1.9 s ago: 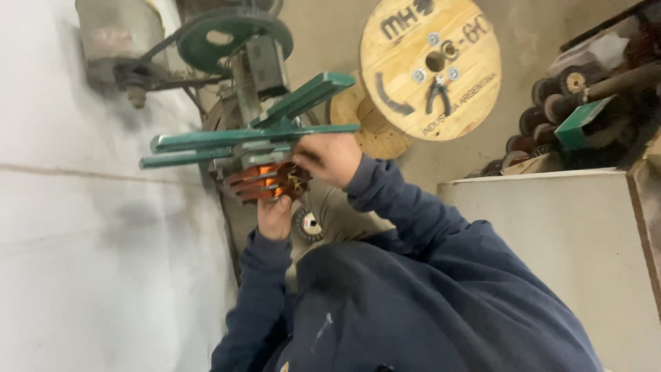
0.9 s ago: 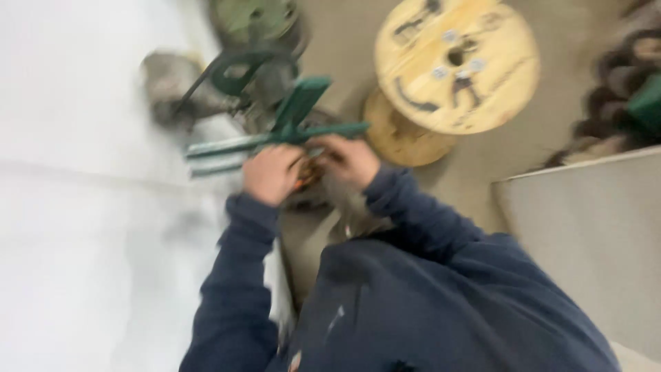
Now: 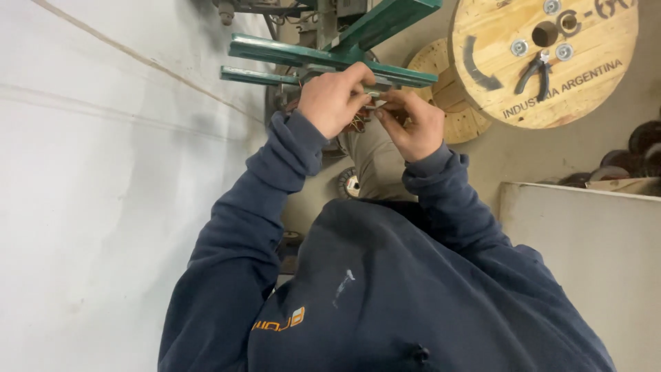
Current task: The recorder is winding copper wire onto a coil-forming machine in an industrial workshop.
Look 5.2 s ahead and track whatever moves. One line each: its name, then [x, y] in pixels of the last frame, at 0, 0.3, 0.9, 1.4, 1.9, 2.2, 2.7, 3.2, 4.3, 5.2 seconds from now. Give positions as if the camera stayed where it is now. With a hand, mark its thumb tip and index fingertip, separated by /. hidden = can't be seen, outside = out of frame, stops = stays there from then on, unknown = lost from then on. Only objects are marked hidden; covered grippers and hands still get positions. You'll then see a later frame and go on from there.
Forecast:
thin yellow tie string: [372, 103] [369, 100] [363, 103] [352, 103] [354, 103] [355, 103] [358, 102] [356, 108] [352, 108] [361, 103]
left hand: [370, 95]/[369, 82] [368, 101]/[370, 95] [362, 94]/[361, 91] [367, 93]/[366, 89] [363, 99]/[367, 97] [369, 100]/[372, 98] [361, 82]/[358, 79] [364, 72]/[354, 73] [357, 71]/[353, 69] [362, 88]/[361, 81]
right hand: [380, 112]/[386, 95] [375, 102]/[381, 88] [366, 104]/[371, 103] [351, 109]/[358, 108] [364, 100]/[365, 80] [362, 106]/[370, 96] [358, 123]/[369, 119] [355, 135]/[363, 123] [355, 123]/[357, 121] [368, 111]/[376, 109]

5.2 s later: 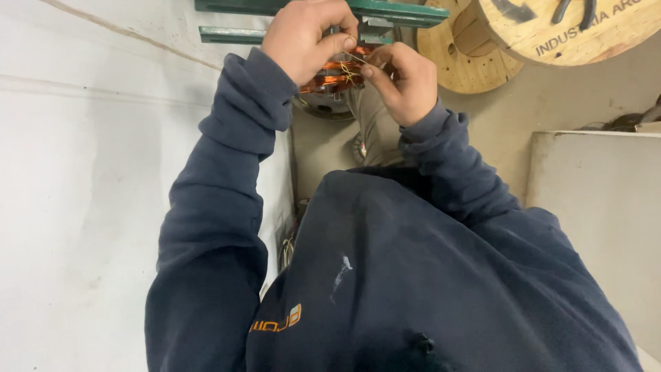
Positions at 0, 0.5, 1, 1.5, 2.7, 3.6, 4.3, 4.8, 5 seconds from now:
green winding frame with copper coils: [330, 27] [330, 27] [330, 27] [330, 27] [330, 27] [330, 27] [366, 34] [381, 36] [385, 37]
thin yellow tie string: [355, 58] [364, 61] [356, 56] [347, 55] [358, 33] [359, 77] [355, 71] hidden hidden
left hand: [354, 39]/[352, 31] [362, 58]/[357, 45] [352, 46]/[350, 42] [347, 46]/[349, 36] [346, 45]/[348, 41] [338, 130]/[337, 123] [373, 139]/[380, 148] [343, 188]/[351, 188] [354, 182]/[353, 176]
right hand: [366, 66]/[375, 63] [368, 64]/[381, 56] [359, 59]/[359, 53] [357, 54]/[359, 44] [366, 32]/[365, 36] [377, 83]/[380, 80] unknown

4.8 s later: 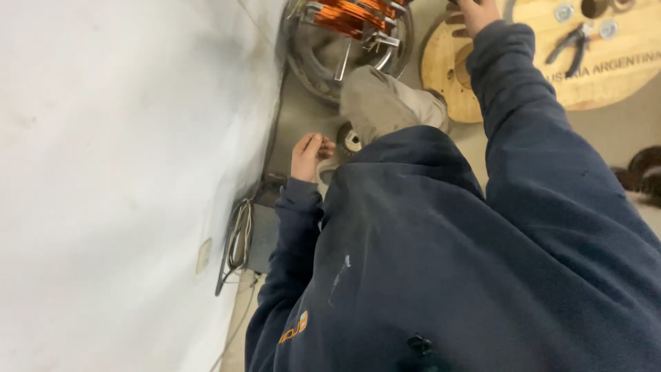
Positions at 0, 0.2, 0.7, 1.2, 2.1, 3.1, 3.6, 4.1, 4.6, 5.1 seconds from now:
black-handled cutting pliers: [574, 45] [574, 45] hidden hidden hidden [594, 4] [591, 23] outside outside outside
green winding frame with copper coils: [393, 3] [396, 11] outside outside outside outside outside outside outside outside
thin yellow tie string: hidden hidden hidden [400, 38] [398, 28] [414, 23] [417, 0] outside outside outside
left hand: [317, 135]/[325, 139] [328, 135]/[329, 130] [354, 43]/[333, 38] [405, 39]/[412, 36] [403, 27]/[411, 25] [413, 36]/[397, 31] [414, 46]/[407, 34] [447, 5]/outside outside outside

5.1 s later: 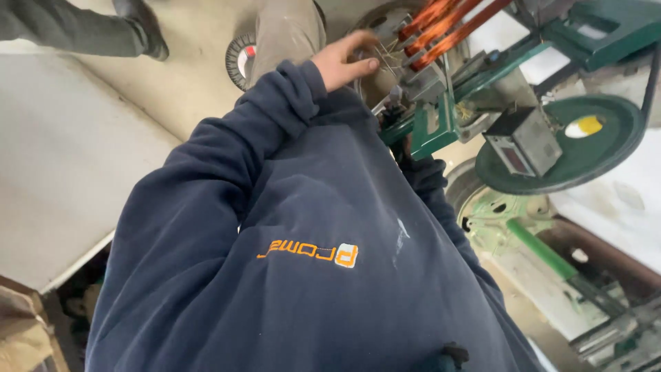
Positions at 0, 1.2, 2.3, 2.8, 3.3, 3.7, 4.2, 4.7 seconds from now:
black-handled cutting pliers: [393, 103] [385, 96] [387, 76] [387, 73] [385, 72] [380, 65] [383, 59] [384, 59]
thin yellow tie string: [388, 57] [386, 57] [384, 48] [384, 48] [382, 47] [378, 43] hidden hidden
left hand: [375, 64]/[378, 44] [387, 64]/[382, 85] [383, 57]/[374, 78] [382, 57]/[373, 79] [380, 55]/[374, 73] [371, 44]/[367, 71] [371, 43]/[367, 66] [371, 42]/[368, 64]
right hand: [408, 108]/[390, 101] [367, 101]/[375, 81] [365, 79]/[365, 74] [369, 72]/[367, 59] [364, 70]/[366, 60] [355, 71]/[362, 56] [361, 68]/[363, 62] [359, 65]/[363, 51]

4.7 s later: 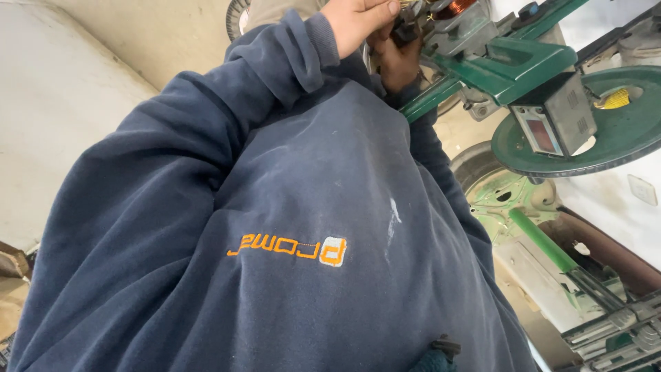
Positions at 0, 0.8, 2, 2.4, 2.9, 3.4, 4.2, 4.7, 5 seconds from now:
black-handled cutting pliers: [406, 27] [400, 20] [385, 7] [363, 112] [350, 179] [355, 171] [384, 96] [419, 154] [408, 147]
green winding frame with copper coils: [493, 50] [493, 50] [493, 50] [493, 50] [493, 50] [493, 50] [493, 50] [477, 39] [476, 44]
left hand: [394, 3]/[388, 31] outside/[375, 23] outside/[353, 7] [374, 61]/[371, 58] unknown
right hand: [377, 32]/[382, 16] [377, 29]/[379, 19] [371, 22]/outside [366, 95]/[378, 75] [341, 179]/[355, 174] [346, 171]/[359, 168] [373, 90]/[379, 94] [404, 140]/[431, 121] [376, 148]/[430, 97]

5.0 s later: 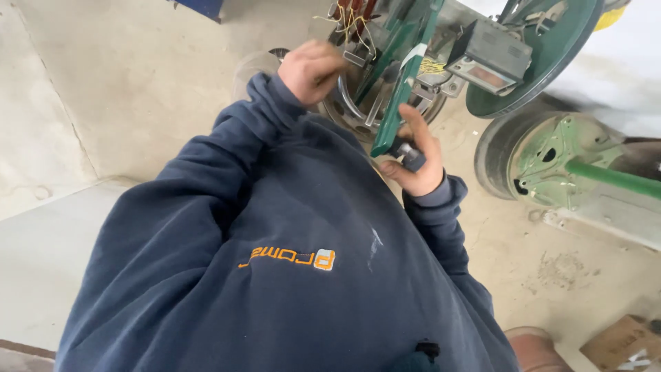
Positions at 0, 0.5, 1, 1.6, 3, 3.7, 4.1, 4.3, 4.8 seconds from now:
black-handled cutting pliers: [406, 153] [396, 124] [388, 132] [399, 123] [374, 97] [369, 90] [372, 74] [367, 70] [367, 67]
green winding frame with copper coils: [395, 57] [399, 56] [400, 56] [417, 50] [401, 32] [403, 40] stops
thin yellow tie string: [349, 23] hidden hidden hidden [322, 3] [318, 11] [321, 24] stops
left hand: [333, 73]/[346, 65] [365, 54]/[355, 5] [376, 31]/[385, 18] [370, 47]/[371, 42] [341, 54]/[354, 69] [339, 52]/[348, 74] [344, 45]/[354, 72] stops
right hand: [380, 167]/[403, 108] [379, 128]/[393, 108] [382, 109]/[384, 107] [387, 125]/[387, 119] [359, 103]/[361, 95] [360, 108]/[357, 83] [356, 82]/[358, 75] [353, 75]/[353, 82] [353, 74]/[351, 78]

